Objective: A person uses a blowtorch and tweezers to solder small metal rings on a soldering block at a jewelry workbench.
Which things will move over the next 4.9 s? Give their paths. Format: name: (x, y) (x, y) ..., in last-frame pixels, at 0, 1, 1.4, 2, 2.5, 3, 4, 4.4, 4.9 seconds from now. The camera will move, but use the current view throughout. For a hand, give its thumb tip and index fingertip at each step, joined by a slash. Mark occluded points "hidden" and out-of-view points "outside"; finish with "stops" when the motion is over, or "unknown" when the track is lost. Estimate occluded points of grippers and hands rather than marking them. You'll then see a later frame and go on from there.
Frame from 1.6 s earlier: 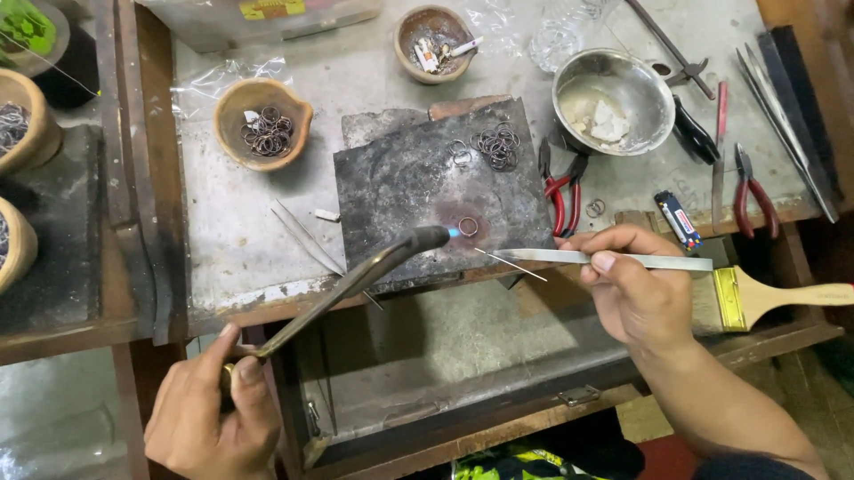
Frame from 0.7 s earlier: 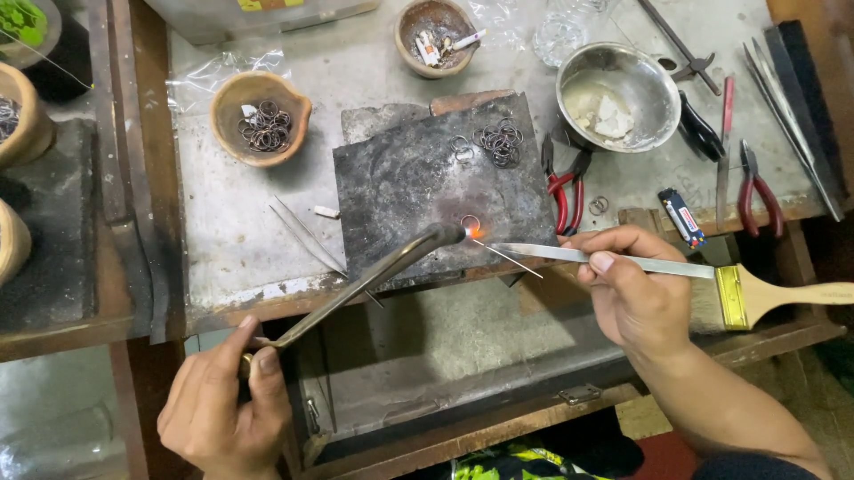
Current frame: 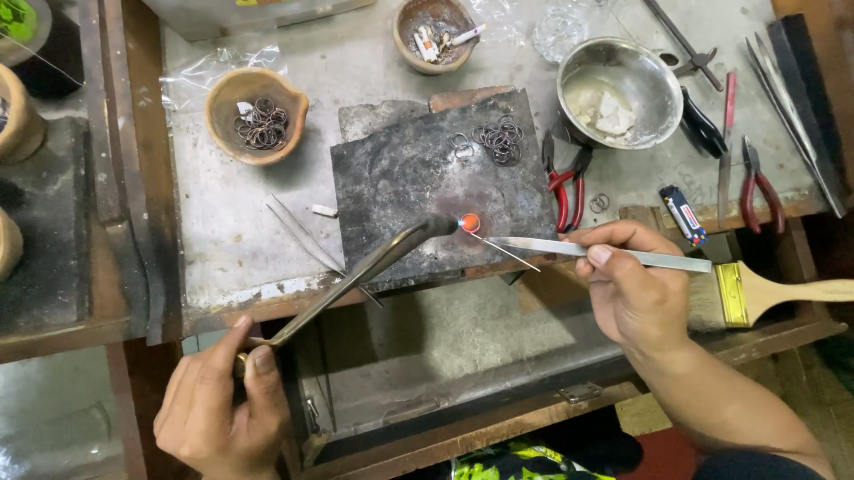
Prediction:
brass blowtorch with black nozzle: (352, 280) (360, 285) (355, 285) (268, 264) (264, 265) (261, 264) (259, 263) (257, 263) (233, 254)
long steel tweezers: (600, 253) (600, 252) (622, 245) (606, 262) (591, 252) (604, 240) (626, 239) (626, 206) (590, 163)
thin solder wire: (504, 251) (508, 252) (526, 223) (517, 220) stops
small metal ring: (470, 223) (470, 223) (470, 223) (470, 223) (470, 223) (487, 240) (497, 197) hidden hidden
left hand: (257, 347)/(242, 321) (266, 344)/(255, 318) (263, 349)/(251, 322) (197, 354)/(188, 330) (193, 356)/(184, 332) (192, 353)/(185, 331) (195, 349)/(186, 329) (192, 352)/(184, 329) (174, 352)/(171, 332)
right hand: (594, 250)/(584, 241) (593, 248)/(582, 239) (616, 242)/(610, 231) (588, 266)/(596, 249) (565, 248)/(563, 240) (610, 241)/(602, 235) (620, 237)/(610, 225) (618, 204)/(616, 186) (561, 161)/(558, 143)

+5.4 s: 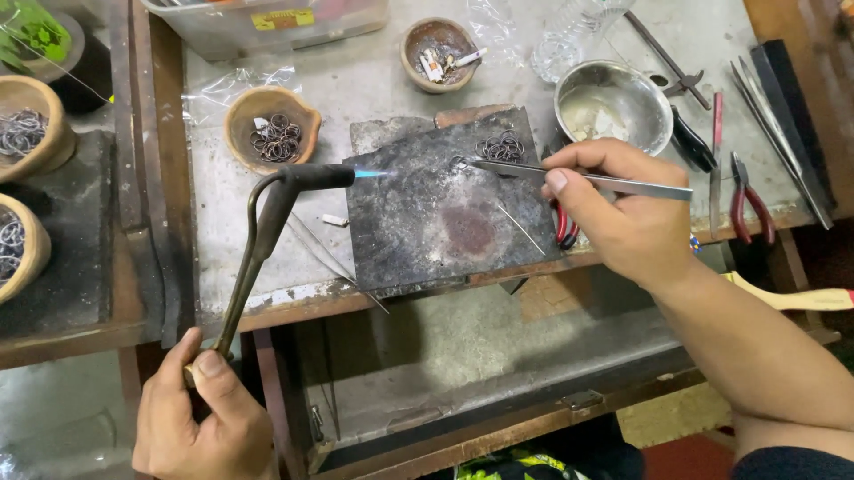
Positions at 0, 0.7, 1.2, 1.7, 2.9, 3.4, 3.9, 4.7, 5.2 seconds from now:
brass blowtorch with black nozzle: (254, 257) (257, 259) (263, 258) (267, 262) (304, 265) (299, 264) (301, 264) (310, 265) (331, 269)
long steel tweezers: (582, 179) (586, 180) (580, 189) (560, 243) (584, 171) (584, 198) (584, 197) (601, 211) (600, 252)
small metal ring: (462, 165) (462, 165) (462, 165) (462, 173) (461, 192) (455, 194) (450, 200) (463, 212) (479, 220)
small metal ring: (458, 161) (458, 161) (458, 161) (459, 172) (455, 187) (452, 188) (451, 189) (432, 176) (432, 176)
left hand: (196, 351)/(191, 335) (197, 352)/(191, 333) (204, 352)/(201, 330) (210, 346)/(202, 325) (232, 348)/(225, 330) (225, 348)/(223, 330) (229, 348)/(224, 330) (239, 344)/(231, 327) (256, 344)/(247, 324)
right hand: (556, 171)/(548, 164) (562, 174)/(559, 160) (563, 182)/(557, 173) (536, 236)/(533, 227) (550, 169)/(540, 172) (566, 198)/(561, 187) (559, 198)/(547, 189) (572, 223)/(563, 210) (588, 262)/(580, 250)

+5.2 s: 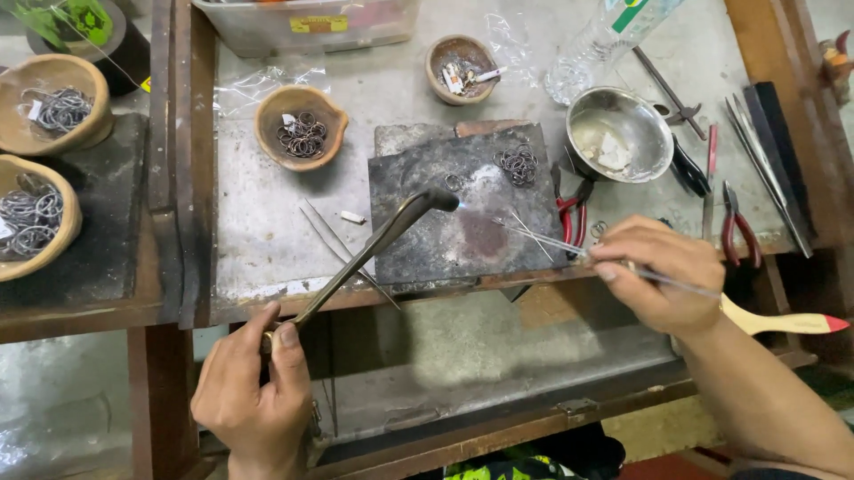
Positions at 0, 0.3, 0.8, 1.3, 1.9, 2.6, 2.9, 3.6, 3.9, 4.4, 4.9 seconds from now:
brass blowtorch with black nozzle: (356, 261) (356, 262) (377, 280) (367, 271) (382, 267) (371, 266) (384, 276) (374, 265) (384, 270) (372, 267) (372, 265)
long steel tweezers: (611, 260) (622, 242) (639, 231) (610, 232) (616, 232) (604, 269) (601, 271) (592, 269) stops
small metal ring: (499, 224) (497, 241) (497, 242) (497, 242) (490, 226) stops
left hand: (283, 327)/(273, 308) (282, 328)/(269, 310) (302, 329)/(293, 313) (286, 327)/(279, 313) (299, 324)/(290, 308) (294, 327)/(284, 315) (308, 327)/(296, 321) (302, 323)/(289, 305) (311, 322)/(300, 307) (299, 321)/(289, 306) (299, 321)/(287, 306)
right hand: (599, 268)/(592, 258) (613, 235)/(599, 232) (614, 232)/(598, 221) (586, 229)/(576, 221) (596, 222)/(583, 218) (598, 275)/(595, 263) (595, 274)/(595, 264) (586, 274)/(587, 265) stops

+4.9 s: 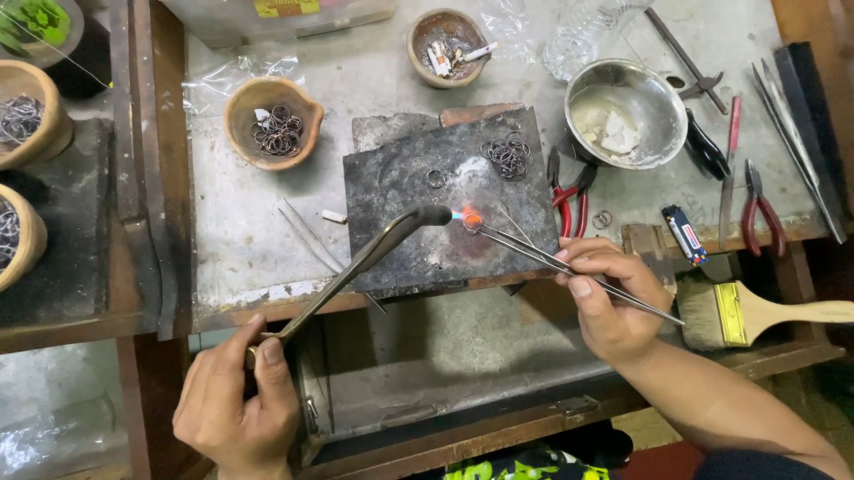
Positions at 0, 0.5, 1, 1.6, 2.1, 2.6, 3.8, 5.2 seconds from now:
brass blowtorch with black nozzle: (347, 273) (345, 274) (341, 275) (338, 276) (332, 275) (316, 272) (340, 278) (358, 266)
left hand: (267, 339)/(258, 320) (263, 339)/(254, 321) (259, 341)/(251, 322) (257, 340)/(248, 322) (248, 343)/(242, 324) (236, 345)/(233, 324) (255, 338)/(251, 322) (284, 330)/(273, 313)

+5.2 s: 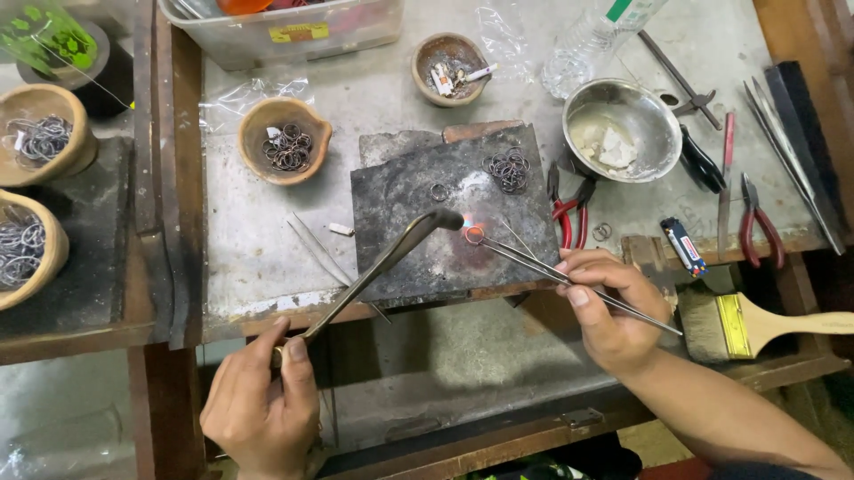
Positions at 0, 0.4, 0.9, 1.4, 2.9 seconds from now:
brass blowtorch with black nozzle: (364, 277) (350, 283) (334, 285) (303, 276) (352, 293)
long steel tweezers: (582, 285) (584, 286) (582, 288) (618, 279) (599, 264)
thin solder wire: (522, 243) (522, 243) (522, 243) (522, 243) (509, 266)
left hand: (293, 339)/(282, 323) (267, 345)/(263, 330) (249, 353)/(247, 333) (228, 351)/(230, 333) (268, 357)/(251, 330)
right hand: (573, 290)/(575, 281) (578, 292)/(578, 282) (574, 291)/(574, 282) (608, 276)/(610, 266) (596, 264)/(586, 256)

